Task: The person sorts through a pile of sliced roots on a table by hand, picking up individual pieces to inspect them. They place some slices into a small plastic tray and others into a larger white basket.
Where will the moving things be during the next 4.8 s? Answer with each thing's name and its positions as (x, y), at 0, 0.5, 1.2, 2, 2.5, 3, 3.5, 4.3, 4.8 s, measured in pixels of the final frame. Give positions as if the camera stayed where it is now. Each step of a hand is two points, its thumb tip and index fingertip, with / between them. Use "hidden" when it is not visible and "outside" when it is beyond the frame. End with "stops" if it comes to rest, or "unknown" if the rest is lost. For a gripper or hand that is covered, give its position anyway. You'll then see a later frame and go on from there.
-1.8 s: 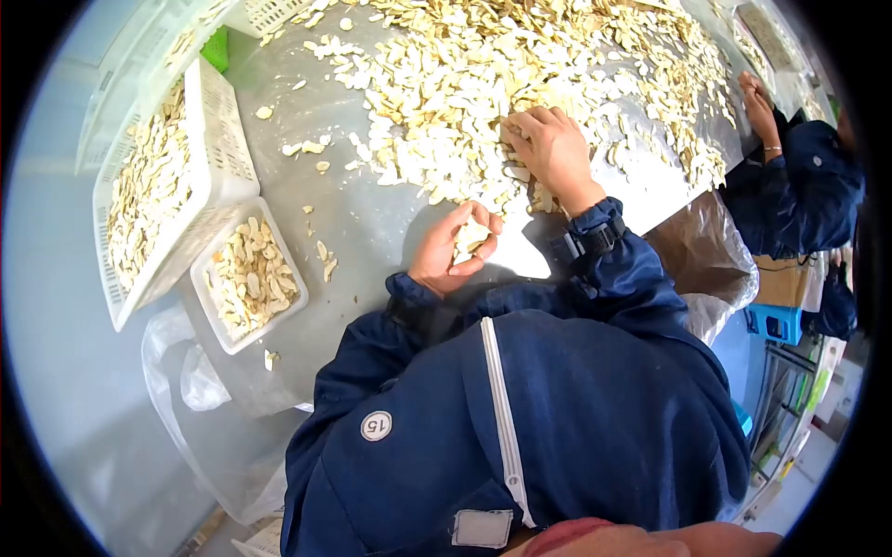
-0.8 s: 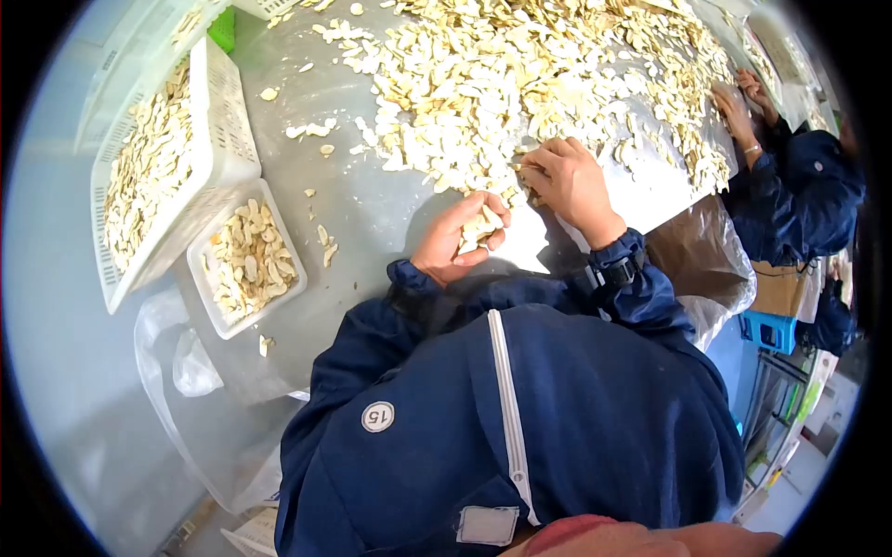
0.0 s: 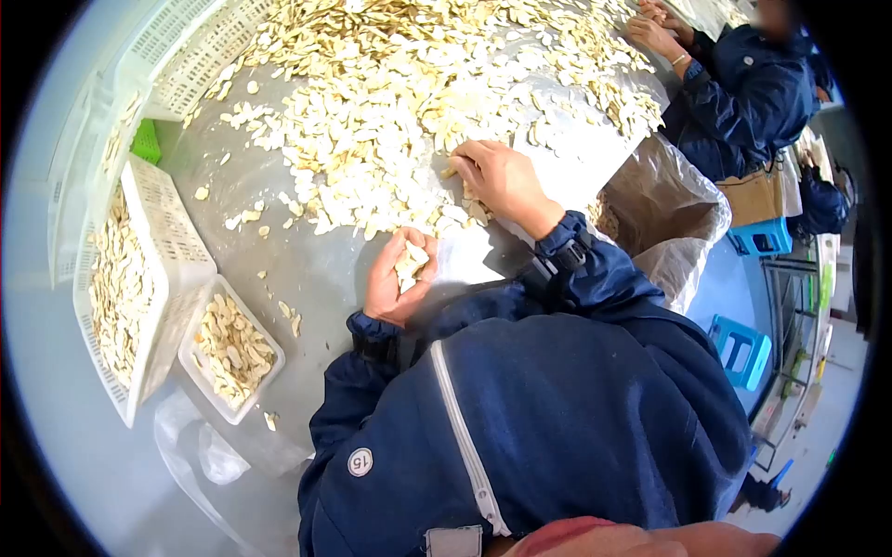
right hand: (454, 166)/(457, 160) (474, 227)/(465, 214) (494, 143)/(492, 138) (496, 133)/(482, 120) (481, 151)/(474, 145) (463, 179)/(446, 162) (455, 179)/(464, 171) (499, 153)/(491, 138) (456, 173)/(455, 157)

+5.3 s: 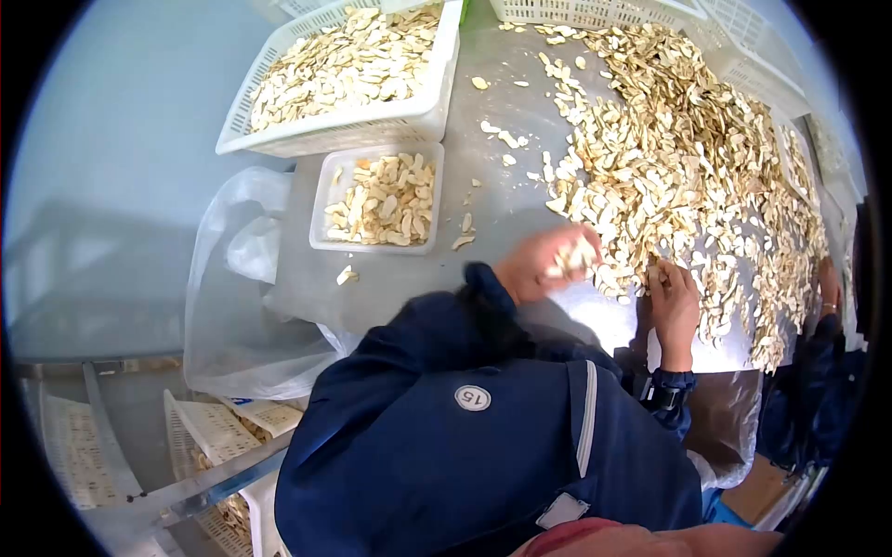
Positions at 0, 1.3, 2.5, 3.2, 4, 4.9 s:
left hand: (585, 259)/(597, 253) (647, 310)/(653, 325) (624, 358)/(629, 370) (617, 374)/(621, 384) (612, 372)/(612, 388) (611, 388)/(610, 402)
right hand: (659, 277)/(664, 263) (672, 311)/(679, 297) (656, 291)/(658, 281) (530, 212)/(531, 158) (608, 254)/(605, 239) (486, 237)/(480, 221)

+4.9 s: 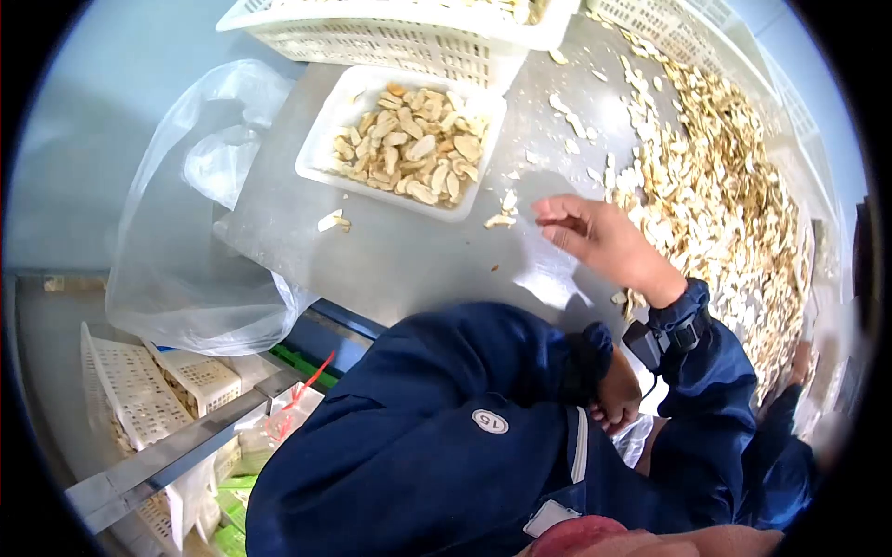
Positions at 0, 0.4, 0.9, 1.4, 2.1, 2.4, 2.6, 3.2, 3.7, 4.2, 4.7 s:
small translucent plastic tray: (403, 142) (403, 142) (447, 168) (554, 229) hidden (758, 7) (740, 7) (677, 190) (480, 166) stops
trayful of yellowish root slices: (410, 143) (410, 143) (455, 172) (565, 237) hidden (748, 10) hidden hidden hidden hidden hidden
left hand: (611, 423)/(603, 437) (606, 431)/(605, 442) (610, 426)/(603, 435) (615, 424)/(605, 433) (627, 413)/(623, 423) (638, 410)/(634, 413) (641, 407)/(634, 410) (625, 413)/(622, 424) (628, 409)/(617, 417) (631, 407)/(622, 417) (663, 379)/(658, 389)
right hand: (549, 228)/(540, 205) (477, 169)/(476, 182) (532, 196)/(528, 199) (647, 256)/(638, 260) unknown

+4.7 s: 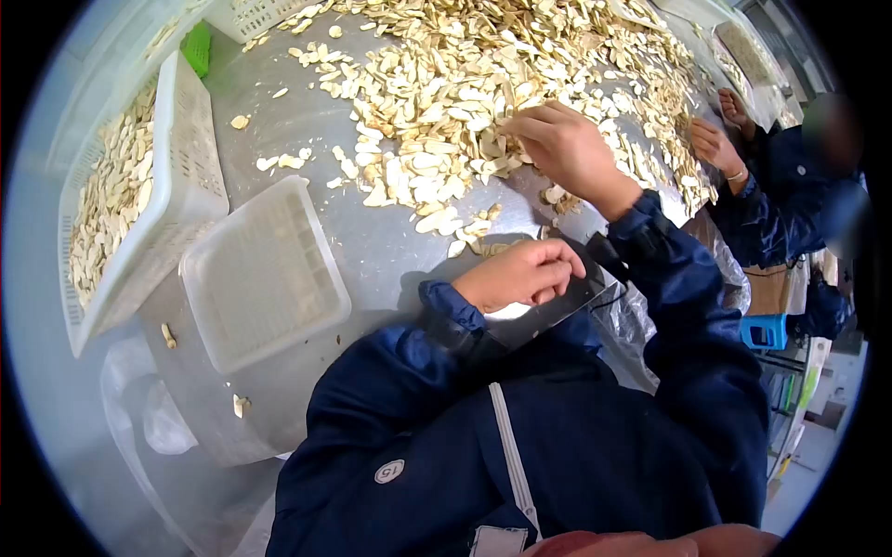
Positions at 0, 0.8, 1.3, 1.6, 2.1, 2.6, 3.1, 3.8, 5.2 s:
left hand: (569, 271)/(577, 281) (545, 231)/(559, 232) (547, 235)/(557, 234) (549, 230)/(558, 234) (540, 242)/(552, 230) (542, 226)/(550, 230) (557, 248)/(567, 258) (572, 292)/(576, 301) (546, 219)/(549, 219)
right hand: (527, 143)/(509, 130) (583, 142)/(568, 135) (590, 138)/(573, 132) (537, 98)/(521, 75) (605, 186)/(594, 168) (567, 167)/(561, 155) (567, 147)/(566, 147) (482, 138)/(447, 132) (561, 215)/(552, 189)

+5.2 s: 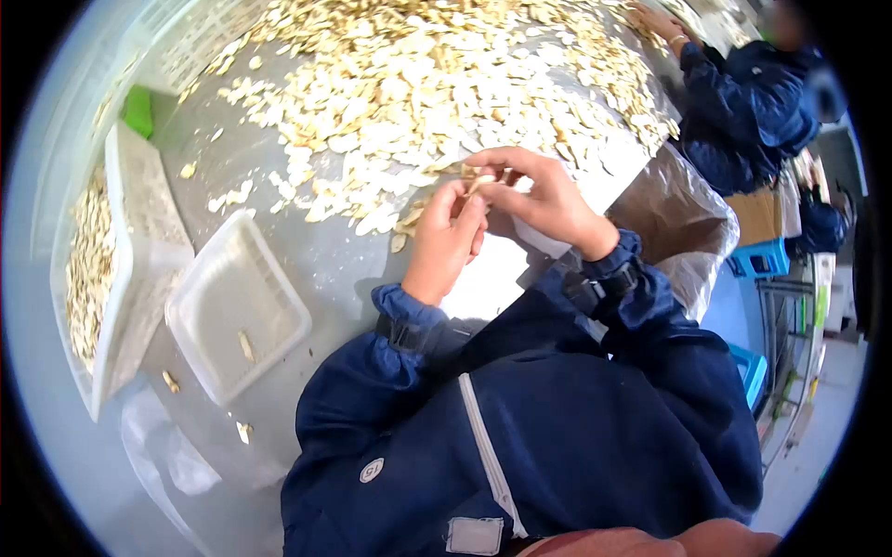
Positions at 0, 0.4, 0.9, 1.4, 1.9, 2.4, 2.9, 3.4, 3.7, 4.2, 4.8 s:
handful of pale root slices: hidden hidden hidden hidden (465, 235) (473, 244) (481, 252) (460, 223) (468, 242) (485, 275) (477, 287)
small white root slice: (481, 182) (481, 173) (471, 191) (462, 196) hidden hidden hidden hidden hidden hidden hidden
long orange-tinged root slice: hidden hidden hidden hidden hidden hidden hidden hidden hidden (250, 249) (242, 271)
left hand: (476, 193)/(481, 193) (474, 196)/(474, 178) (465, 194)/(462, 192) (447, 186)/(449, 189) (462, 190)/(488, 204) (511, 234)/(522, 253) (493, 212)/(505, 243) (448, 180)/(490, 195) (481, 208)/(492, 217) (510, 249)/(517, 248) (517, 261)/(525, 265)
right hand: (487, 186)/(474, 162) (476, 179)/(459, 172) (487, 198)/(461, 173) (477, 201)/(472, 191) (536, 179)/(530, 168) (470, 146)/(456, 125) (472, 125)/(456, 114) (468, 135)/(458, 132) (436, 111)/(432, 99) (330, 177)/(316, 162) (403, 157)/(393, 139)

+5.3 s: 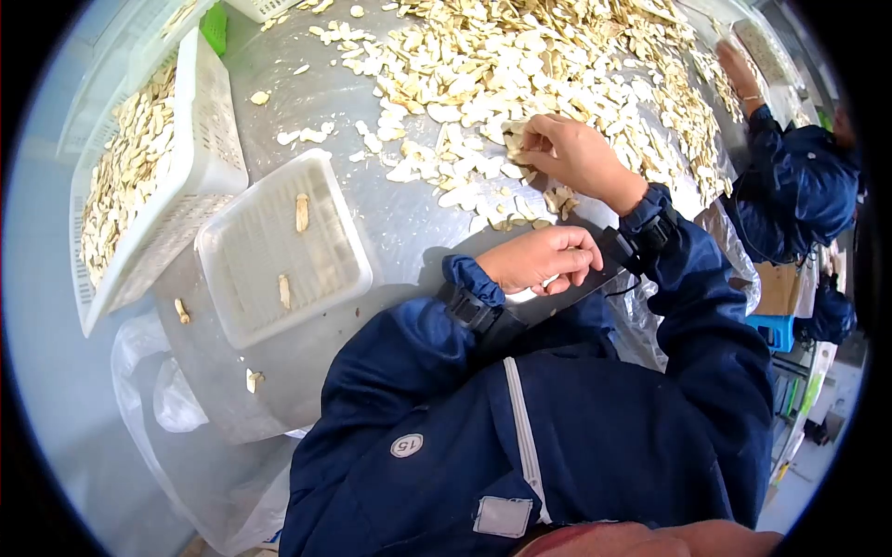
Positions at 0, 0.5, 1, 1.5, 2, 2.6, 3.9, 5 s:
handful of pale root slices: (546, 283) (557, 249) (543, 219) (558, 231) (560, 252) hidden (553, 231) (559, 302)
tan oblong root slice: hidden hidden hidden hidden hidden (301, 206) (303, 183) (303, 183)
left hand: (592, 257)/(596, 271) (577, 212)/(587, 249) (544, 179)/(570, 205) (562, 194)/(584, 222) (580, 239)/(587, 254) (587, 307)/(580, 318) (554, 181)/(583, 227) (599, 295)/(587, 313)
right hand: (530, 157)/(531, 141) (532, 149)/(529, 136) (555, 145)/(546, 130) (592, 134)/(589, 124) (521, 133)/(522, 122) (419, 173)/(409, 156) (564, 153)/(554, 157) (548, 137)/(540, 124)

